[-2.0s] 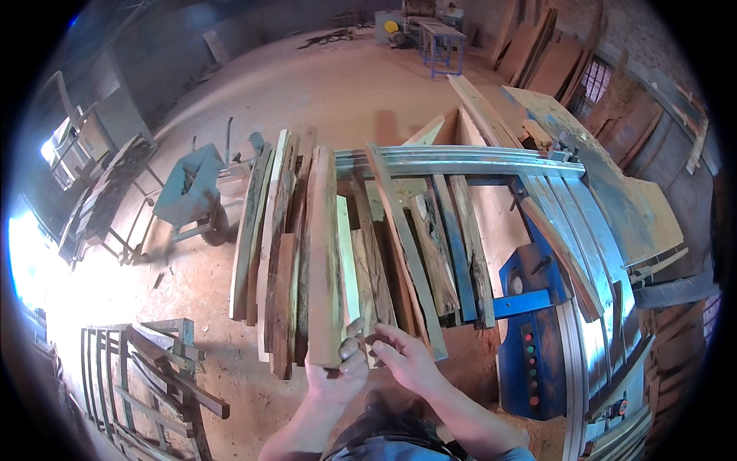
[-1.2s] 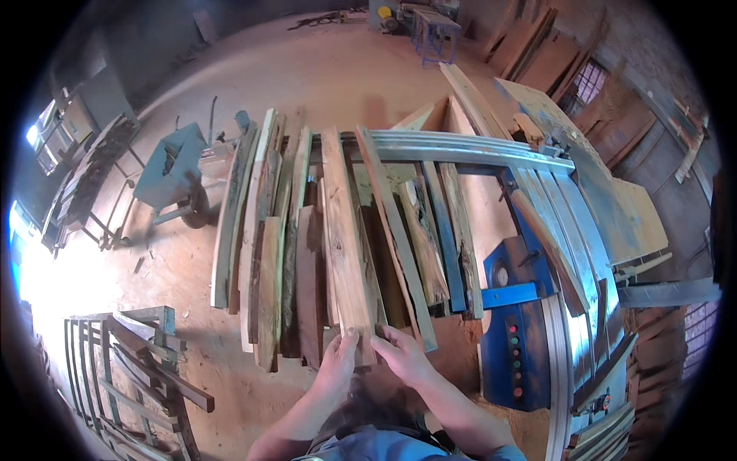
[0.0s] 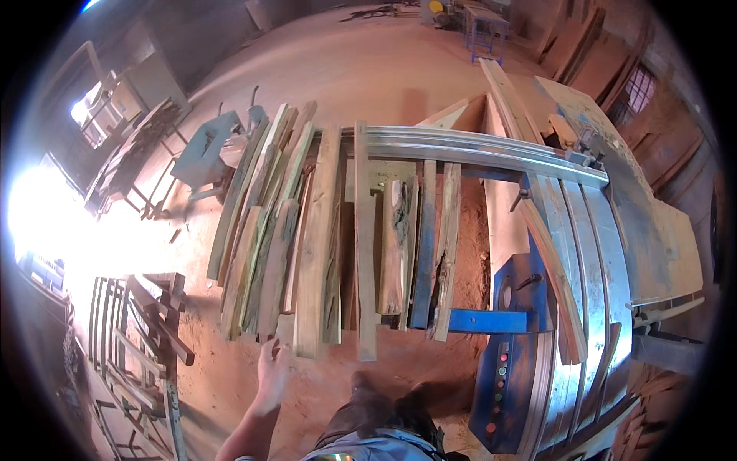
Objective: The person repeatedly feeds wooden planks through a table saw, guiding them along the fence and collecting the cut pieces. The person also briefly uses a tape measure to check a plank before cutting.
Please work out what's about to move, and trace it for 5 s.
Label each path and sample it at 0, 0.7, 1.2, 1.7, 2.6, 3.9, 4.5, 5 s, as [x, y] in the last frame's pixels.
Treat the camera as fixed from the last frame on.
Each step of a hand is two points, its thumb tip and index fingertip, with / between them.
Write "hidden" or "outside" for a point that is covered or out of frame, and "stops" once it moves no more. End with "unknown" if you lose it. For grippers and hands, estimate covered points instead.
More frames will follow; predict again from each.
orange and black tape measure: outside [322, 395] [283, 402] [293, 416] [315, 444] [312, 436] [379, 405] outside
left hand: [283, 347]/[280, 342] [322, 401]/[308, 365] [287, 405]/[285, 387] [293, 446]/[297, 446] [323, 424]/[332, 430] [312, 413]/[321, 418] [349, 361]/[352, 349] [310, 335]/[296, 311]
right hand: [609, 447]/[604, 445] [319, 381]/[321, 367] [299, 373]/[305, 373] [361, 180]/[360, 190] [326, 259]/[335, 270] [322, 408]/[324, 405] [358, 413]/[364, 383] outside/[583, 460]

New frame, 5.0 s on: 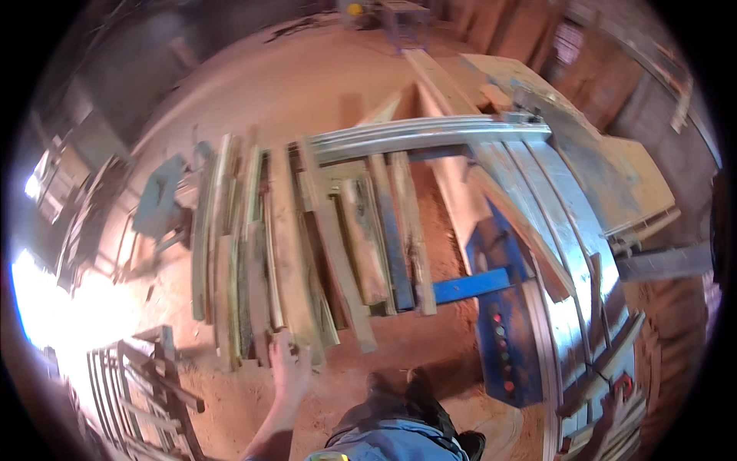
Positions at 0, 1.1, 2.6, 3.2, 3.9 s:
long pale wooden plank: [290, 248] [245, 258] [298, 238] [311, 246] [419, 240]
orange and black tape measure: [623, 386] hidden [600, 400] stops
left hand: [304, 350]/[284, 332] [250, 347]/[276, 338] [333, 336]/[345, 335] [294, 231]/[313, 234] [437, 253]/[453, 233]
right hand: [615, 387]/[615, 380] [598, 356]/[609, 342] [344, 323]/[344, 315] [345, 342]/[361, 321] [465, 406]/[475, 380]

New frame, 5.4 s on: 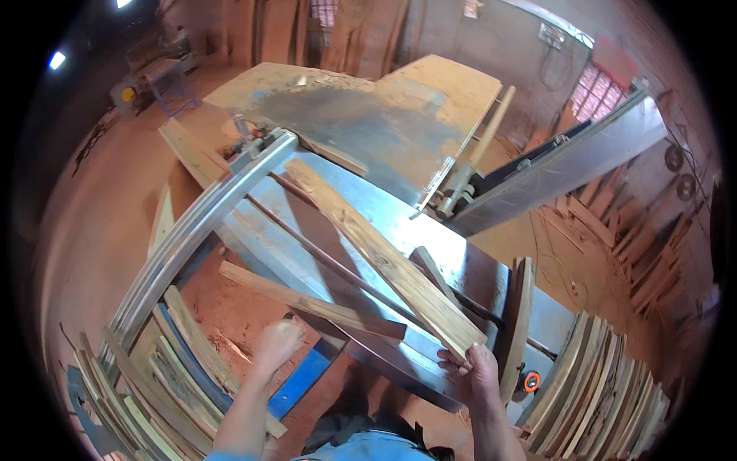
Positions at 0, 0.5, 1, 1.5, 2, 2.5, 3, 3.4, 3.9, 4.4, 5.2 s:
long pale wooden plank: [378, 254] [391, 243] [391, 234] [394, 219] [414, 201] [399, 212] [382, 212] [380, 210] [391, 217] [398, 224] [388, 227]
metal sliding saw table with fence: [363, 282] [370, 282] [365, 284] [363, 291] [377, 290] stops
left hand: [303, 326]/[304, 331] [308, 374]/[300, 377] [309, 377]/[303, 380] [304, 381]/[297, 384] [386, 257]/[386, 250] [415, 261]/[413, 258] [378, 211]/[358, 191] [377, 208]/[356, 189] [376, 214]/[357, 192] [363, 203]/[342, 184] [363, 202]/[341, 183]
right hand: [476, 341]/[457, 337] [497, 316]/[477, 311] [511, 294]/[494, 290] [510, 275]/[495, 271] [532, 220]/[511, 228] [512, 258]/[509, 261] [484, 291]/[494, 259] [484, 289]/[490, 258] [483, 285]/[496, 257] [468, 296]/[493, 286] [510, 365]/[541, 348]

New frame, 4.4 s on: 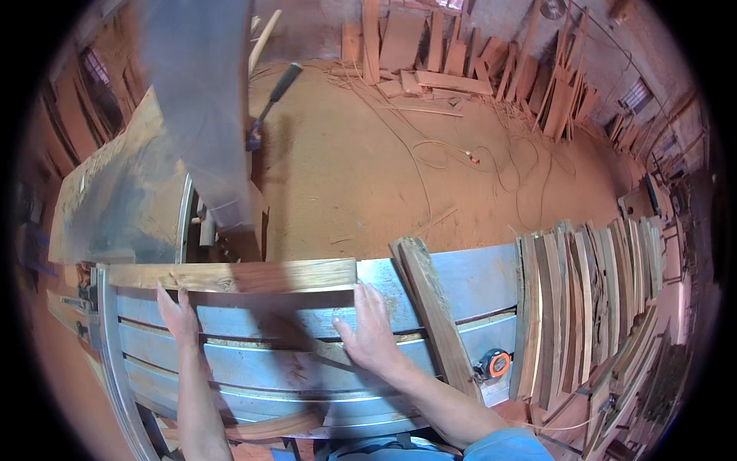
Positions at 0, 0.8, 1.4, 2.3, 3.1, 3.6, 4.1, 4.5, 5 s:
long pale wooden plank: [228, 277] [232, 270] [231, 264] [230, 260] [215, 262] stops
short brown wooden plank: [442, 317] [440, 306] [464, 322] [487, 337] [386, 356] [218, 455] outside outside outside
short brown wooden plank: [424, 317] [424, 317] [424, 317] [424, 317] [443, 345] [443, 319] [447, 287] [456, 295] [428, 332]
left hand: [183, 287]/[158, 280] [184, 283]/[158, 278] [182, 280]/[158, 275] [177, 278]/[156, 272] [344, 434]/[360, 420] outside outside/[188, 446] outside/[181, 446] [243, 457]/[248, 438]
right hand: [336, 322]/[361, 286] [439, 358]/[469, 315] [464, 339]/[465, 318] [498, 299]/[469, 317] [439, 338]/[438, 319] [446, 362]/[464, 336] [460, 343]/[464, 323] [477, 345]/[471, 327] [463, 383]/[451, 367]

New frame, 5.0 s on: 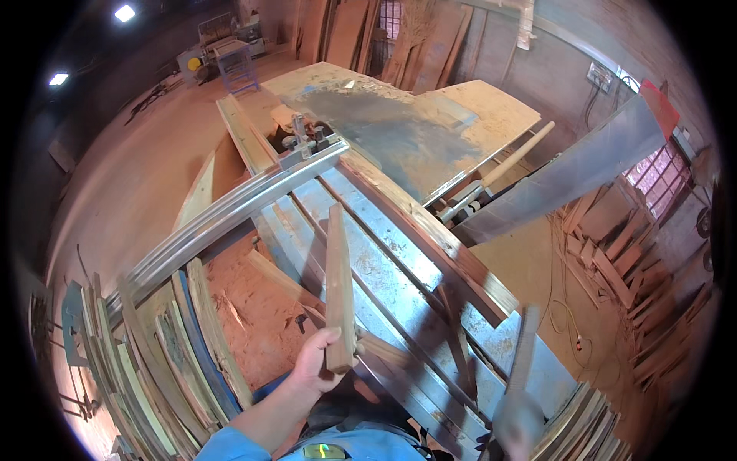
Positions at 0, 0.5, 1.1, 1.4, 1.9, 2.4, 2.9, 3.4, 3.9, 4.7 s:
short brown wooden plank: [339, 288] [326, 248] [342, 248] [339, 230] stops
short brown wooden plank: [518, 375] [454, 337] [427, 313] [410, 305] [339, 278] [315, 248] [314, 248] [311, 234] stops
left hand: [334, 331]/[352, 327] [362, 283]/[333, 273] [372, 285]/[347, 264] [396, 340]/[387, 320] [331, 313]/[345, 310] [305, 253]/[319, 256] [336, 276]/[328, 277] [374, 226]/[358, 215] [387, 203]/[368, 193] [382, 201]/[364, 191]
right hand: [507, 421]/[503, 411] [488, 364]/[447, 358] [453, 306]/[418, 305] [421, 292]/[399, 302] [402, 329]/[402, 316] [384, 376]/[391, 373] [393, 386]/[402, 373] [507, 330]/[505, 340] [504, 322]/[503, 337] [497, 319]/[499, 333]

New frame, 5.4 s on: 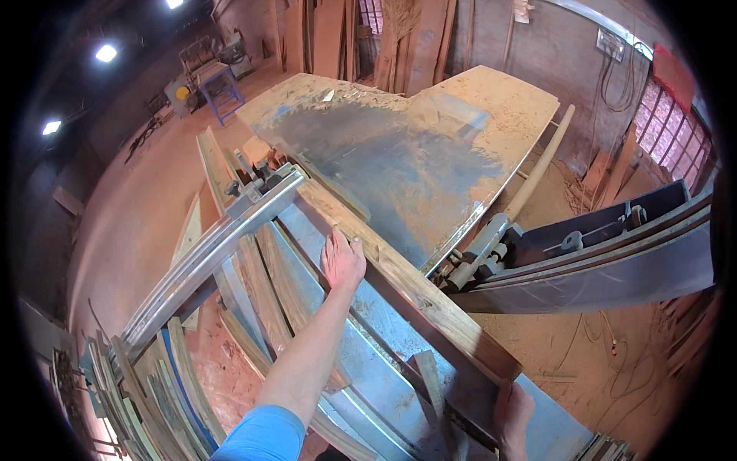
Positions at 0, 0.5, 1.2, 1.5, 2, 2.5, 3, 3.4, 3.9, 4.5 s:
long pale wooden plank: [401, 277] [410, 290] [402, 291] [402, 292] [405, 276] [400, 270] [396, 263] [390, 259] [385, 254] [370, 243]
metal sliding saw table with fence: [374, 352] [370, 356] [357, 342] [359, 345] [375, 348] [373, 346] [369, 340] [363, 335] [357, 329] [345, 316]
left hand: [356, 241]/[333, 229] [342, 236]/[327, 226] [327, 219]/[313, 211] [333, 224]/[321, 218] [352, 236]/[333, 226] [351, 232]/[331, 222] [347, 228]/[327, 217] [342, 224]/[323, 214] [337, 219]/[319, 209] [328, 212]/[311, 203]
right hand: [504, 382]/[505, 397] [489, 386]/[493, 397] [479, 378]/[482, 392] [482, 378]/[483, 392] [501, 375]/[499, 391] [501, 373]/[496, 388] [498, 366]/[490, 385] [493, 362]/[487, 381] [485, 356]/[480, 372] [472, 343]/[464, 360]

